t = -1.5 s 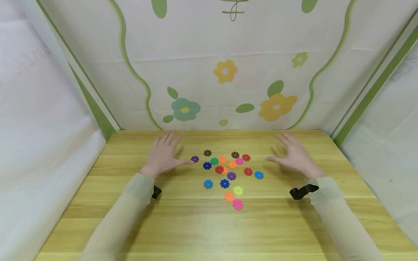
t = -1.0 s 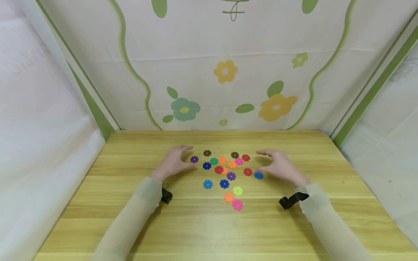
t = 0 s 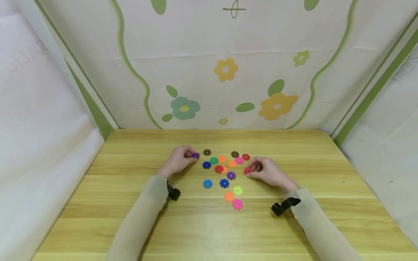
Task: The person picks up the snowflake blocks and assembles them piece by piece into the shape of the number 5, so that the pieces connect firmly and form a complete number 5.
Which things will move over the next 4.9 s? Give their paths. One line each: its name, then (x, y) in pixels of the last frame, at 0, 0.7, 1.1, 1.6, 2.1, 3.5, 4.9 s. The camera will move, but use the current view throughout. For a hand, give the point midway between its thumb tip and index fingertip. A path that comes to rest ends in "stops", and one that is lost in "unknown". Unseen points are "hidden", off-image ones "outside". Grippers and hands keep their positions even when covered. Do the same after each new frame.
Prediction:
purple snowflake block: (195, 156) (207, 155) (214, 157) (220, 158) (222, 160) (225, 159) (230, 158)
red snowflake block: (248, 170) (244, 161) (239, 157) (234, 156) (231, 158) (232, 159) (238, 157)
left hand: (196, 158) (208, 158) (213, 160) (219, 162) (223, 163) (225, 161) (221, 171)
right hand: (248, 173) (246, 162) (242, 157) (236, 155) (233, 157) (231, 160) (238, 160)

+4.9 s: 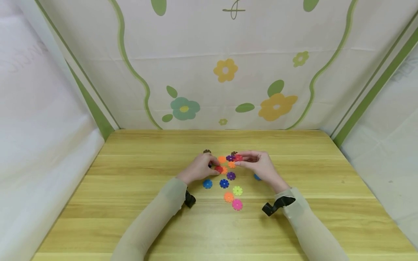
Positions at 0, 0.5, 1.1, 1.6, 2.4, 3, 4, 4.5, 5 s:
red snowflake block: (219, 169) (218, 167) (218, 160) (221, 158) (223, 161) (222, 161) (223, 164) (230, 159) (230, 159)
left hand: (220, 172) (220, 168) (219, 159) (221, 159) (223, 161) (223, 160) (226, 160) (213, 175) (209, 186)

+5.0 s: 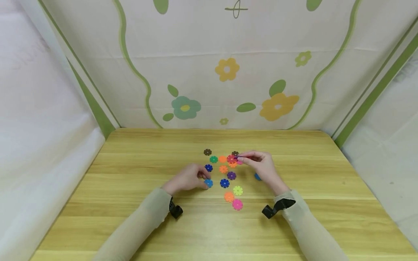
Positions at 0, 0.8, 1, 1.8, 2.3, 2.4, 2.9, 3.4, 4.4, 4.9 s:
light blue snowflake block: (208, 183) (212, 172) (214, 165) (219, 161) (220, 161) (220, 161) (221, 163) (221, 164) (222, 164) (224, 163)
left hand: (210, 185) (212, 172) (213, 167) (218, 162) (219, 163) (219, 164) (220, 166) (220, 166) (221, 168) (219, 164)
right hand: (240, 158) (241, 157) (240, 157) (237, 160) (232, 159) (231, 161) (230, 165) stops

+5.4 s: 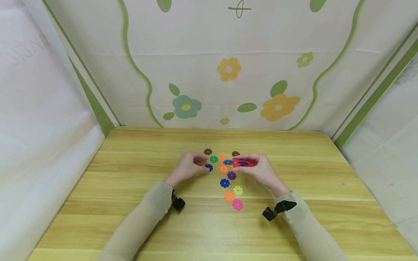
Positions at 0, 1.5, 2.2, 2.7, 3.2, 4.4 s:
dark blue snowflake block: (208, 167) (212, 164) (217, 164) stops
left hand: (209, 165) (212, 163) (216, 163) stops

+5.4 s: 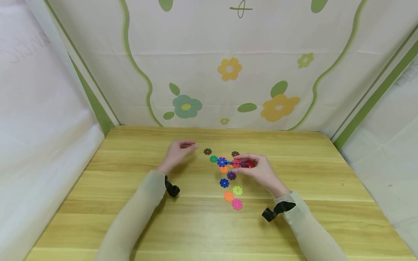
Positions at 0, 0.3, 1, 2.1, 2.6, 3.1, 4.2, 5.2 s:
purple snowflake block: (244, 165) (245, 165) (245, 164) (247, 162) (246, 163) (243, 167) (238, 180) (230, 187)
red snowflake block: (251, 165) (252, 165) (252, 165) (254, 164) (252, 164) (248, 175) (239, 188) (229, 195)
red snowflake block: (236, 164) (237, 164) (238, 164) (240, 160) (239, 161) (237, 163) (236, 173) (231, 178)
light blue snowflake block: (229, 162) (230, 162) (230, 162) (233, 158) (233, 157) (232, 159) (233, 166) (231, 171)
dark blue snowflake block: (222, 162) (223, 162) (223, 162) (227, 156) (226, 155) (227, 155) (230, 159) (231, 164)
brown snowflake block: (208, 152) (208, 152) (207, 150) (215, 156) (218, 159) (221, 159) (224, 161) (224, 163)
left hand: (196, 145) (203, 145) (208, 152) (214, 159) (218, 161) (220, 162) (224, 164) (222, 166)

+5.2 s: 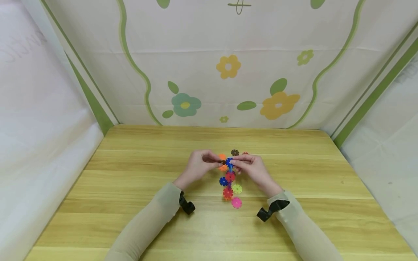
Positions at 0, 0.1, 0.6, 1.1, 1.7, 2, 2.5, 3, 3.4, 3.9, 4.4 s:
purple snowflake block: (229, 186) (229, 185) (229, 184) (231, 183) (240, 180) (240, 181) (239, 181) (240, 180) (238, 180) (237, 181) (235, 182)
red snowflake block: (228, 194) (227, 193) (228, 192) (230, 190) (238, 188) (238, 188) (238, 188) (238, 187) (237, 187) (236, 189) (233, 190)
red snowflake block: (230, 177) (230, 177) (229, 176) (232, 175) (240, 173) (240, 173) (241, 174) (240, 172) (239, 173) (238, 174) (236, 174)
light blue snowflake block: (230, 170) (230, 170) (229, 169) (232, 167) (240, 166) (240, 166) (241, 166) (240, 165) (238, 165) stops
dark blue snowflake block: (230, 162) (229, 163) (229, 161) (231, 160) (240, 159) (240, 159) (241, 159) (240, 158) (238, 158) stops
brown snowflake block: (223, 162) (222, 162) (222, 161) (224, 160) (233, 158) (233, 158) (233, 159) (233, 158) (231, 158) stops
left hand: (222, 164) (221, 165) (222, 164) (220, 161) (217, 154) (214, 157) (214, 159) (216, 160) (218, 159) (220, 159) (221, 159)
right hand: (232, 162) (231, 162) (231, 161) (234, 159) (244, 157) (244, 157) (244, 158) (243, 157) (242, 157) (240, 158) (238, 158)

